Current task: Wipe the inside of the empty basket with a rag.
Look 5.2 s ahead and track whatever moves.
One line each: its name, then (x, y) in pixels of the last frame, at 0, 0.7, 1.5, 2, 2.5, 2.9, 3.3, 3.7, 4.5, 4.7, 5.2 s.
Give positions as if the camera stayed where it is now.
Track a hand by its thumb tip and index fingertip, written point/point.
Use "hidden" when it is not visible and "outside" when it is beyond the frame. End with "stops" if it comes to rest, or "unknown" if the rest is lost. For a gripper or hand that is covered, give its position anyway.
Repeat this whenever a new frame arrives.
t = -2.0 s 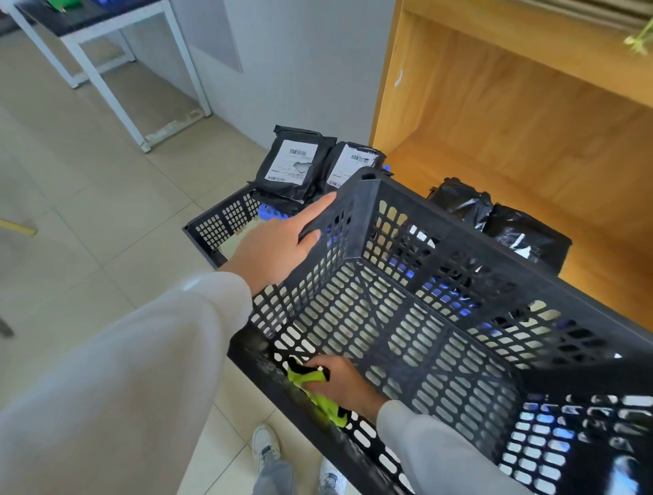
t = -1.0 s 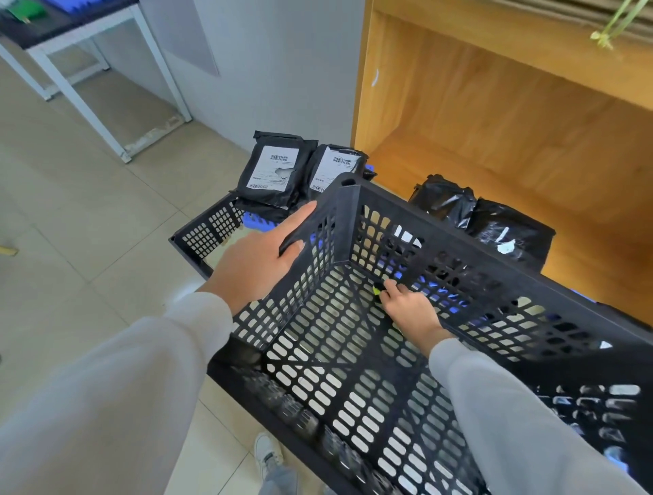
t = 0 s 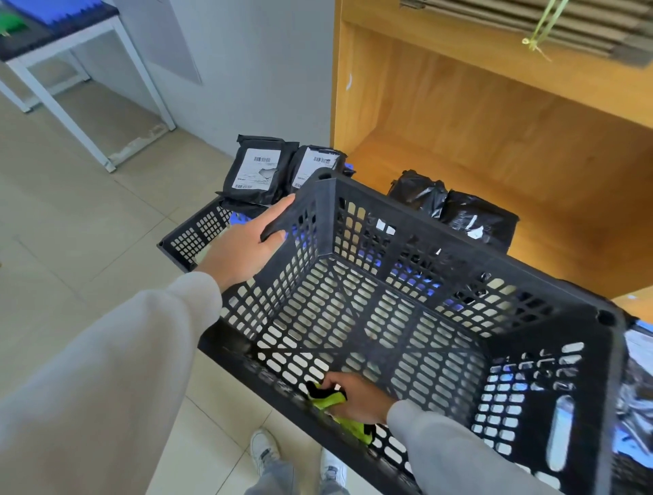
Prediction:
black plastic basket: (398, 342) (400, 334) (397, 340) (398, 342) (397, 345) (399, 347) (386, 343) (386, 343) (386, 343) (386, 343) (386, 336)
lime green rag with black trim: (337, 410) (375, 341) (391, 319) (364, 380) (369, 434) (373, 410) (383, 347) (422, 307) (427, 314) (434, 310) (428, 314)
left hand: (283, 228)/(291, 192) (285, 229)/(291, 191) (284, 229)/(292, 192) (279, 229)/(288, 193) (278, 231)/(288, 193) (279, 232)/(287, 193) (322, 247)/(342, 221) (442, 290)/(428, 299) (413, 314)/(420, 301) (415, 307)/(425, 300) (382, 322)/(404, 319)
right hand: (330, 408)/(322, 392) (390, 333)/(375, 320) (397, 335)/(392, 315) (369, 389)/(358, 372) (358, 428)/(347, 403) (366, 396)/(363, 369) (379, 334)/(388, 318) (430, 300)/(432, 295) (583, 352)/(569, 334) (587, 407)/(622, 370) (566, 453)/(635, 396)

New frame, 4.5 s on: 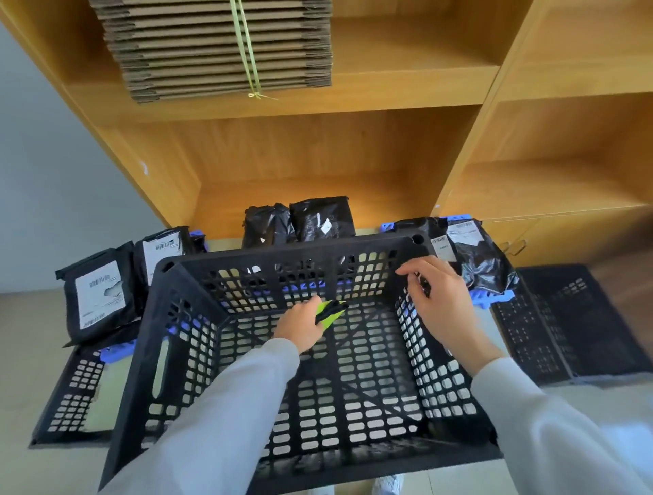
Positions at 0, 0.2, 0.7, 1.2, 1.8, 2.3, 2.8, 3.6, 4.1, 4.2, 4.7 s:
lime green rag with black trim: (328, 312) (331, 305) (334, 309) (345, 359) (360, 429) (350, 378) (348, 326) (368, 329) (391, 407) (396, 416) (388, 422)
left hand: (318, 321)/(317, 307) (318, 313)/(321, 302) (306, 342)/(319, 326) (325, 373)/(342, 362) (352, 439)/(365, 430) (349, 368)/(355, 366) (340, 317)/(349, 311) (348, 338)/(363, 338) (358, 400)/(374, 409) (366, 410)/(385, 417) (387, 408)/(398, 403)
right hand: (412, 275)/(399, 269) (437, 305)/(437, 269) (450, 341)/(452, 279) stops

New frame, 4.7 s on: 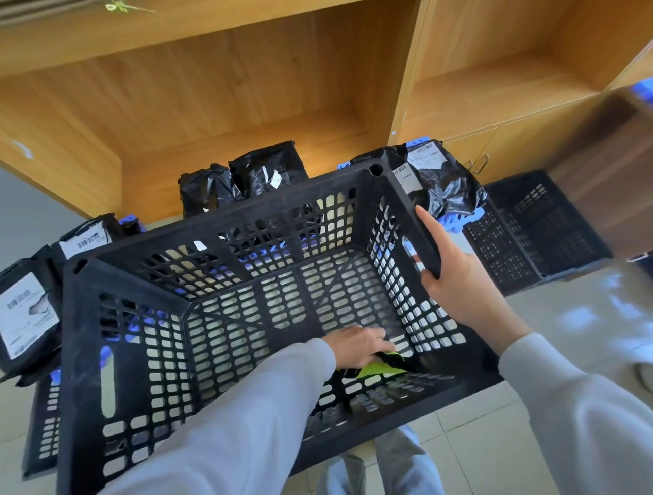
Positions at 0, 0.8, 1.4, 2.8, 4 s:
black plastic basket: (276, 327) (273, 330) (274, 331) (279, 324) (289, 320)
lime green rag with black trim: (380, 366) (352, 278) (359, 248) (382, 370) (280, 330)
left hand: (376, 354)/(387, 346) (332, 265)/(352, 260) (333, 272)/(350, 256) (398, 364)/(394, 347) (278, 310)/(283, 281)
right hand: (424, 271)/(422, 205) (423, 271)/(417, 205) (424, 271)/(420, 249) (425, 271)/(418, 237) (303, 272)/(305, 293)

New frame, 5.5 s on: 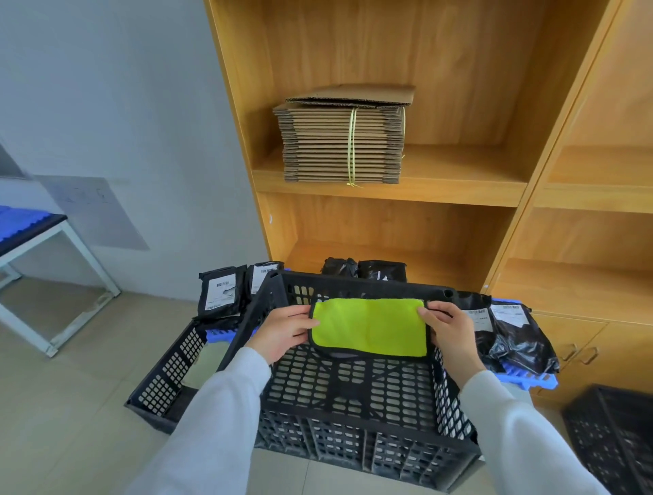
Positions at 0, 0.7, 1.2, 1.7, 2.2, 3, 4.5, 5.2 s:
lime green rag with black trim: (368, 327) (358, 291) (358, 280) (356, 273) (357, 264) (347, 299) (328, 313) (428, 295)
left hand: (319, 321)/(322, 313) (305, 275)/(299, 273) (305, 268)/(290, 261) (304, 255)/(306, 249) (308, 253)/(308, 236) (333, 308)/(340, 272) (316, 317)/(321, 302) (424, 314)/(419, 276)
right hand: (420, 307)/(426, 306) (415, 279)/(419, 283) (416, 266)/(419, 262) (412, 265)/(404, 261) (410, 269)/(405, 247) (364, 293)/(368, 277) (353, 306)/(346, 297) (448, 305)/(451, 281)

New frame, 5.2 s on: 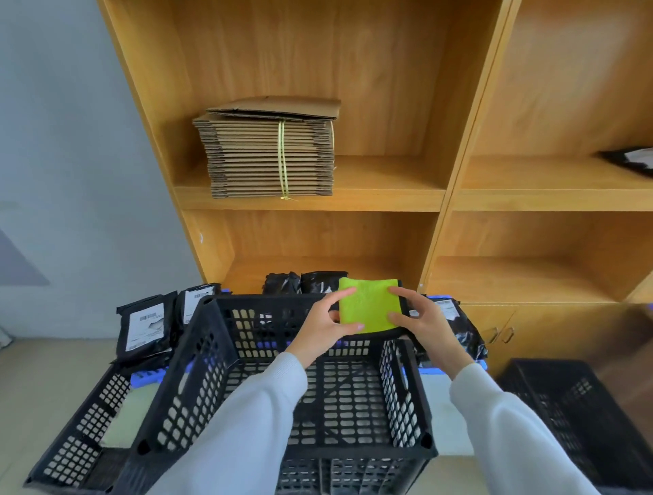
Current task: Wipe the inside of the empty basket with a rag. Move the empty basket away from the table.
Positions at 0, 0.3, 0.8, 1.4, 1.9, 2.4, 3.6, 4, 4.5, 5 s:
black plastic basket: (291, 393) (291, 393) (291, 393) (291, 393) (291, 393) (291, 393) (292, 394) (265, 367) (125, 335) outside
lime green rag with black trim: (369, 305) (435, 302) (446, 367) (429, 401) (431, 408) (431, 408) (431, 408) (431, 408) hidden hidden
left hand: (367, 326)/(359, 287) (408, 311)/(408, 292) (413, 321)/(401, 293) (412, 325)/(399, 295) (399, 319)/(388, 301) (295, 339)/(293, 315) (170, 389)/(177, 357) (119, 369)/(130, 337) outside outside
right hand: (388, 314)/(389, 289) (453, 311)/(450, 288) (461, 366)/(448, 349) (454, 403)/(442, 392) (452, 375)/(442, 372) (415, 354)/(412, 348) (404, 365)/(406, 355) (380, 311)/(383, 308) (238, 262)/(248, 258) (62, 253)/(85, 249)

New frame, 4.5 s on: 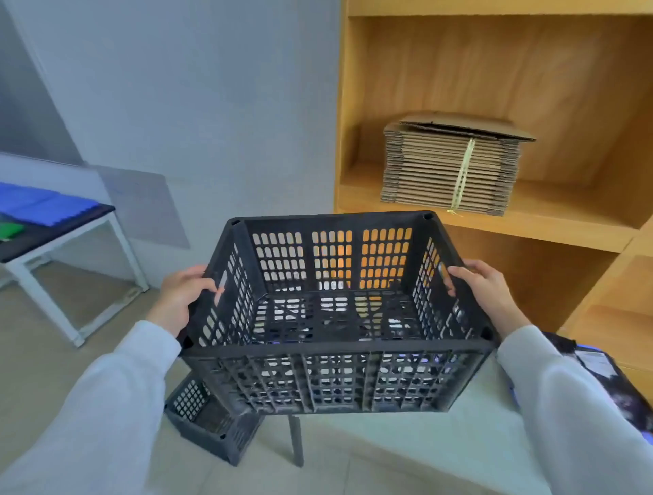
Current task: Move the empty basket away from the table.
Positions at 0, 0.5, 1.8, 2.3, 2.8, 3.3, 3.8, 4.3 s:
black plastic basket: (335, 311) (191, 279) (176, 306) (199, 330) (210, 342) (211, 338) (207, 342) (212, 345)
left hand: (212, 295)/(218, 276) (53, 270)/(62, 243) (96, 324)/(100, 324) (133, 347)/(135, 345) (146, 361)/(147, 360) (149, 337)/(141, 325) (135, 360)/(136, 343) (148, 376)/(138, 366)
right hand: (450, 268)/(453, 266) (290, 231)/(300, 231) (233, 271)/(240, 274) (251, 294)/(254, 299) (261, 313)/(264, 310) (262, 331)/(279, 326) (260, 325)/(273, 316) (261, 313)/(272, 304)

